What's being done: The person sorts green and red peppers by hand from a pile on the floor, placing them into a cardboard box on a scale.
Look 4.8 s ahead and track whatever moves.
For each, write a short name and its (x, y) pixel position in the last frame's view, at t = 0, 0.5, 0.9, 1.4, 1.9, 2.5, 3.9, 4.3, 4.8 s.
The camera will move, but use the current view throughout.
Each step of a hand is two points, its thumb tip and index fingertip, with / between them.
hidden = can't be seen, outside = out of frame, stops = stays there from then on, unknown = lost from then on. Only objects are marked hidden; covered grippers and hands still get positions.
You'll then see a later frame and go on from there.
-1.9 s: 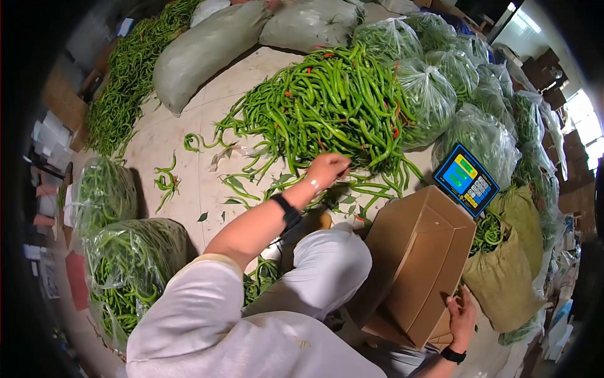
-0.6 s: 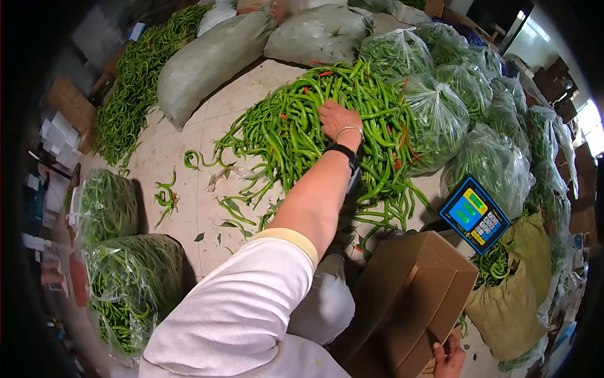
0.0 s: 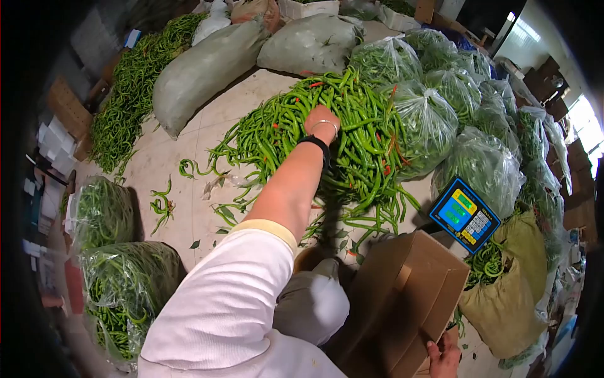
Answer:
open cardboard box: (404, 304) (395, 319) (385, 326) (388, 328) (399, 320) (406, 308) (405, 305) stops
pair of green peppers: (323, 106) (237, 138) (161, 241) (193, 360) hidden hidden hidden hidden hidden
left hand: (330, 118)/(321, 115) (251, 155)/(247, 146) (156, 233)/(157, 230) (195, 366)/(190, 362) (213, 314)/(215, 313) (214, 308)/(216, 306) (222, 278)/(225, 275) (227, 279)/(230, 277) (229, 273)/(233, 268)
right hand: (435, 343)/(440, 337) (429, 355)/(442, 342) (421, 363)/(435, 348) (421, 364)/(435, 348) (420, 360)/(439, 346) (420, 351)/(443, 343) stops

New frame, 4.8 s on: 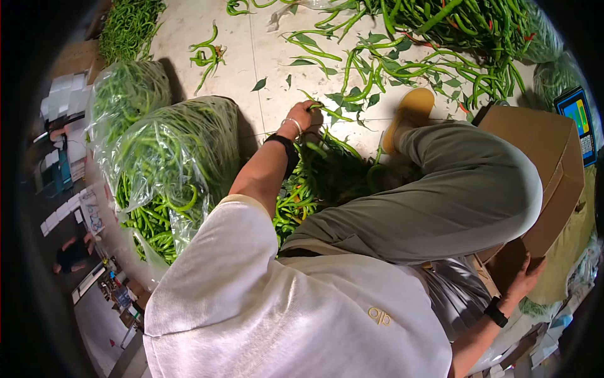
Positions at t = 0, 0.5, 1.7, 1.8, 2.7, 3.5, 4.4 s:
open cardboard box: (540, 189) (538, 185) (534, 179) (535, 178) (535, 180) stops
left hand: (313, 113)/(319, 106) (335, 118)/(339, 109) (318, 66)/(318, 63) (325, 56)/(328, 48) (375, 62)/(378, 52) (412, 73)/(407, 65) (381, 70)/(376, 71)

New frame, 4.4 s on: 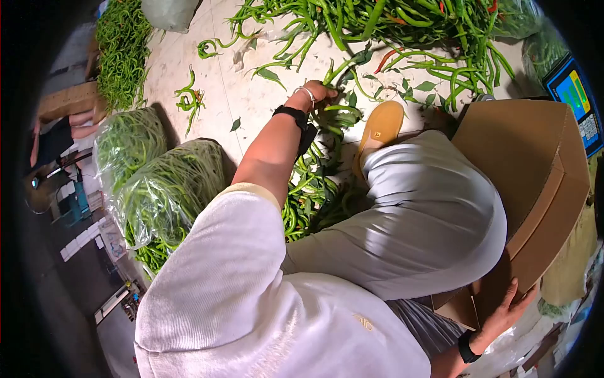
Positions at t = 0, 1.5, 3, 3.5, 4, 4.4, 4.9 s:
open cardboard box: (521, 198) (520, 198) (518, 255) stops
bunch of curly green peppers: hidden (280, 91) (111, 124) (230, 88) (307, 98) (543, 172) (496, 222)
left hand: (337, 93)/(333, 96) (268, 80)/(275, 75) (68, 293)/(56, 290) outside/(100, 373) outside unknown
right hand: (520, 282)/(533, 279) (519, 282)/(536, 279) (242, 348)/(237, 340) (198, 377)/(197, 364) outside outside outside/(537, 368)

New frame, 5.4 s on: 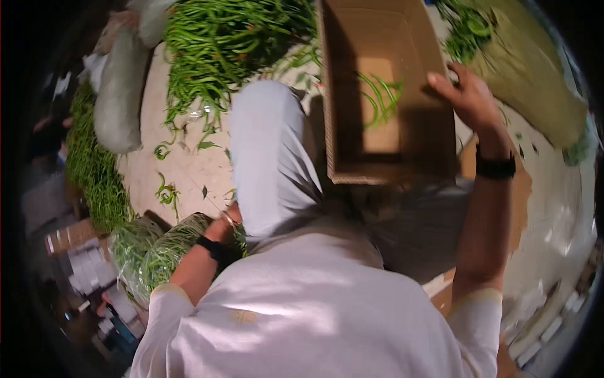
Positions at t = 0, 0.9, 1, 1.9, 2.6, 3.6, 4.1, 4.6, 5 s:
open cardboard box: (387, 93) (370, 66) (374, 69) (361, 65) (359, 73) (363, 68) (364, 73) (369, 91) (373, 99)
long hooked green pepper: hidden hidden hidden hidden hidden (179, 78) (161, 135) (116, 237) (125, 299)
left hand: (258, 205)/(263, 199) (178, 19)/(152, 38) (181, 20)/(157, 43) (188, 24)/(197, 10) (149, 68)/(149, 69) (189, 67)/(185, 70) (140, 128)/(139, 112) (95, 240)/(92, 233) (103, 299)/(92, 282)
right hand: (435, 78)/(455, 67) (436, 70)/(442, 55) (434, 71)/(440, 57) (427, 76)/(429, 50) (424, 80)/(426, 54) (423, 78)/(424, 55) (425, 81)/(431, 58) stops

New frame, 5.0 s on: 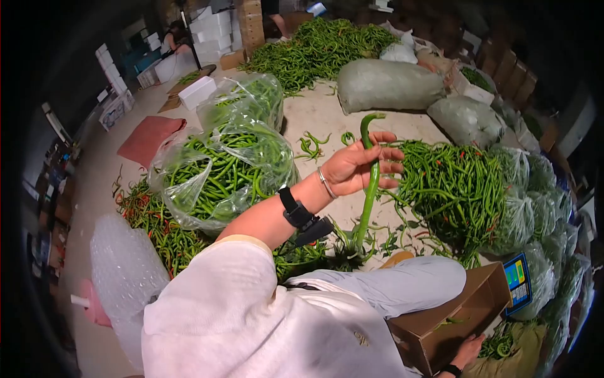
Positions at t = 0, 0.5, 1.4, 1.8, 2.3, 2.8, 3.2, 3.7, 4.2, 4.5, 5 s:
open cardboard box: (455, 317) (459, 322) (469, 318) (469, 312) (471, 301) (465, 313) (468, 311) (468, 318) stops
left hand: (377, 144)/(391, 136) (359, 145)/(372, 150) (461, 192)/(461, 193) (500, 213)/(500, 205) (482, 205)/(484, 199) (478, 209)/(477, 202) (455, 214)/(458, 206) (446, 210)/(449, 203) (429, 204)/(436, 200) (437, 215)/(439, 212) (424, 248)/(423, 248)
right hand: (474, 336)/(485, 333) (477, 338)/(485, 338) (479, 341)/(485, 342) (477, 338)/(488, 337) (484, 321)/(488, 328) (476, 339)/(485, 338) stops

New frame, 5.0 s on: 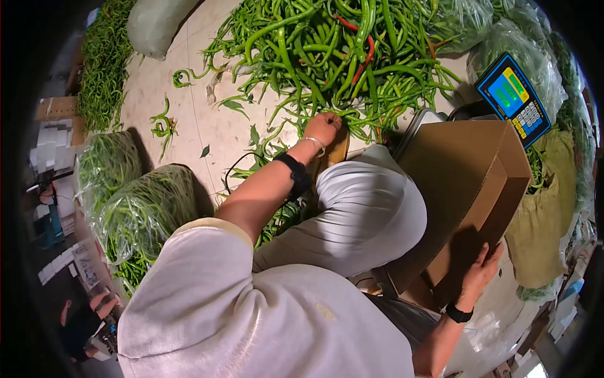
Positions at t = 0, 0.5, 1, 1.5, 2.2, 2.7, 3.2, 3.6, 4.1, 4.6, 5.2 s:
thick green pepper: (363, 30) (369, 34) (297, 116) (224, 232) hidden hidden hidden hidden hidden hidden hidden
long green pepper: hidden hidden hidden (367, 42) (367, 48) (272, 158) hidden hidden hidden hidden hidden
long red pepper: (369, 54) (369, 54) (369, 54) (369, 54) (369, 54) (369, 54) (369, 54) (369, 54) (369, 54) (369, 54) (326, 114)
left hand: (339, 126)/(338, 124) (368, 85)/(360, 90) (277, 96)/(279, 99) (215, 215)/(210, 213) (363, 92)/(360, 99) (272, 134)/(273, 135) (332, 145)/(334, 136) (334, 123)/(340, 114) (336, 130)/(340, 121) (338, 122)/(341, 119) (322, 123)/(323, 114)

